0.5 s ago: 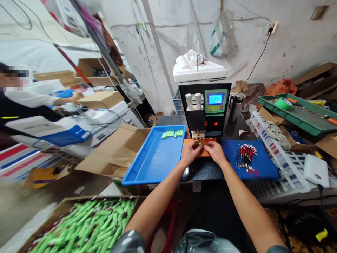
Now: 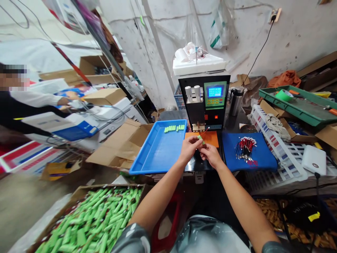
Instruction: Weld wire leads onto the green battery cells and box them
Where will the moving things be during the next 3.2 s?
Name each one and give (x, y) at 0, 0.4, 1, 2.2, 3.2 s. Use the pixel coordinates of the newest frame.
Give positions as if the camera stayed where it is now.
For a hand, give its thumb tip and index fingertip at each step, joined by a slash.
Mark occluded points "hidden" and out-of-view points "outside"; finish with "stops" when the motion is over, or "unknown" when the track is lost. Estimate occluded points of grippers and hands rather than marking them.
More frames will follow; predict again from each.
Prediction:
red and black wire lead: (202, 148) (202, 148) (205, 140) hidden (202, 134)
right hand: (199, 149)/(200, 149) (200, 151)/(201, 153) (206, 138)/(207, 139) unknown

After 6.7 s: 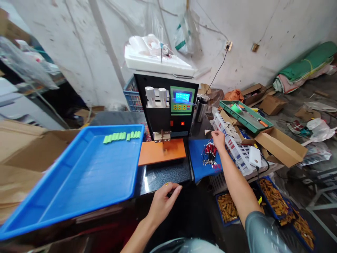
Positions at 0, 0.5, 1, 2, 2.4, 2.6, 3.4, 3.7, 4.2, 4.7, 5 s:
green battery cell: (106, 140) (106, 140) (106, 140) (102, 139) (110, 142) (143, 147) (163, 146) stops
red and black wire lead: (213, 136) (200, 144) (179, 157) (167, 148) (172, 146) (173, 146) (168, 144) stops
left hand: (180, 188)/(180, 191) (191, 155)/(190, 153) (177, 160)/(176, 164) (106, 142)/(102, 141) (116, 147)/(117, 143) (147, 150)/(147, 150) (166, 148)/(168, 146) stops

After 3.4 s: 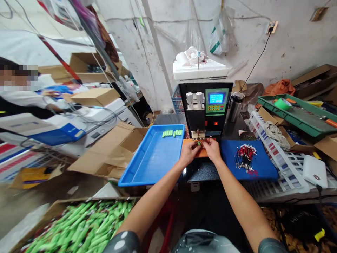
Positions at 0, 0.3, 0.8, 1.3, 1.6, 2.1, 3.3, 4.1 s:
green battery cell: (199, 143) (199, 143) (199, 143) (199, 143) (199, 142) (200, 145) (198, 152) (199, 145)
red and black wire lead: (203, 142) (203, 141) (203, 142) (203, 142) (203, 141) (205, 147) (203, 157) (203, 144)
right hand: (202, 141)/(202, 142) (201, 141)/(201, 141) (201, 141)/(200, 141) (201, 141)/(200, 141) (202, 142)/(200, 141) (203, 146)/(205, 147) (204, 156)/(203, 157) (203, 142)/(204, 145)

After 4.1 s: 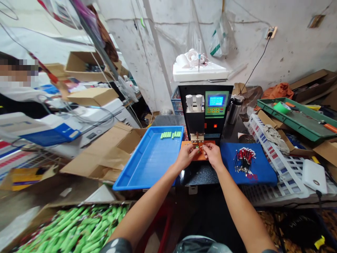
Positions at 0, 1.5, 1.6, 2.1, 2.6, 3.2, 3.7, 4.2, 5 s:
red and black wire lead: (202, 147) (200, 144) (200, 144) (201, 145) (201, 145) (197, 144) (196, 145) (196, 145) (195, 149)

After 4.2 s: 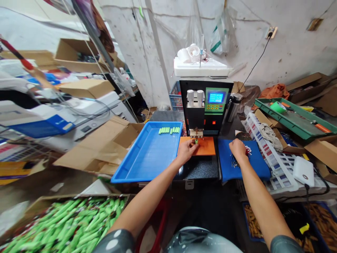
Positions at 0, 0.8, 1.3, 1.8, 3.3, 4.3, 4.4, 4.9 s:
green battery cell: (196, 142) (196, 144) (173, 156) hidden hidden hidden hidden hidden
red and black wire lead: (195, 141) (193, 144) (169, 158) hidden hidden hidden hidden hidden
green battery cell: (160, 131) (160, 131) (160, 131) (160, 131) (160, 131) (156, 141) (161, 141) (195, 143)
red and black wire lead: hidden (239, 142) (232, 144) (211, 146) (199, 143) (201, 144) stops
left hand: (198, 145)/(197, 146) (198, 146)/(198, 144) (176, 160)/(173, 149) (119, 201)/(119, 192) (166, 136)/(166, 137) (156, 146)/(159, 142) (162, 146)/(164, 143) (197, 146)/(197, 147)
right hand: (233, 143)/(233, 144) (242, 134)/(242, 135) (234, 137)/(234, 138) (213, 142)/(214, 144) (197, 144)/(198, 146) (199, 144)/(198, 147) (199, 145)/(198, 147) (203, 141)/(203, 142)

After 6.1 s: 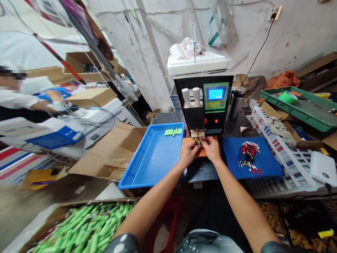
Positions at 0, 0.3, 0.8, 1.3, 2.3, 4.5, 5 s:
red and black wire lead: (203, 141) (203, 141) (203, 141) (203, 141) (205, 154) hidden hidden
left hand: (201, 145)/(202, 144) (201, 145)/(201, 143) (201, 146)/(201, 143) (200, 145)/(201, 143) (204, 149)/(202, 151) (201, 146)/(202, 144) (200, 144)/(201, 144)
right hand: (201, 140)/(201, 141) (201, 140)/(201, 141) (201, 140)/(202, 141) (201, 140)/(201, 141) (204, 151)/(206, 151) unknown

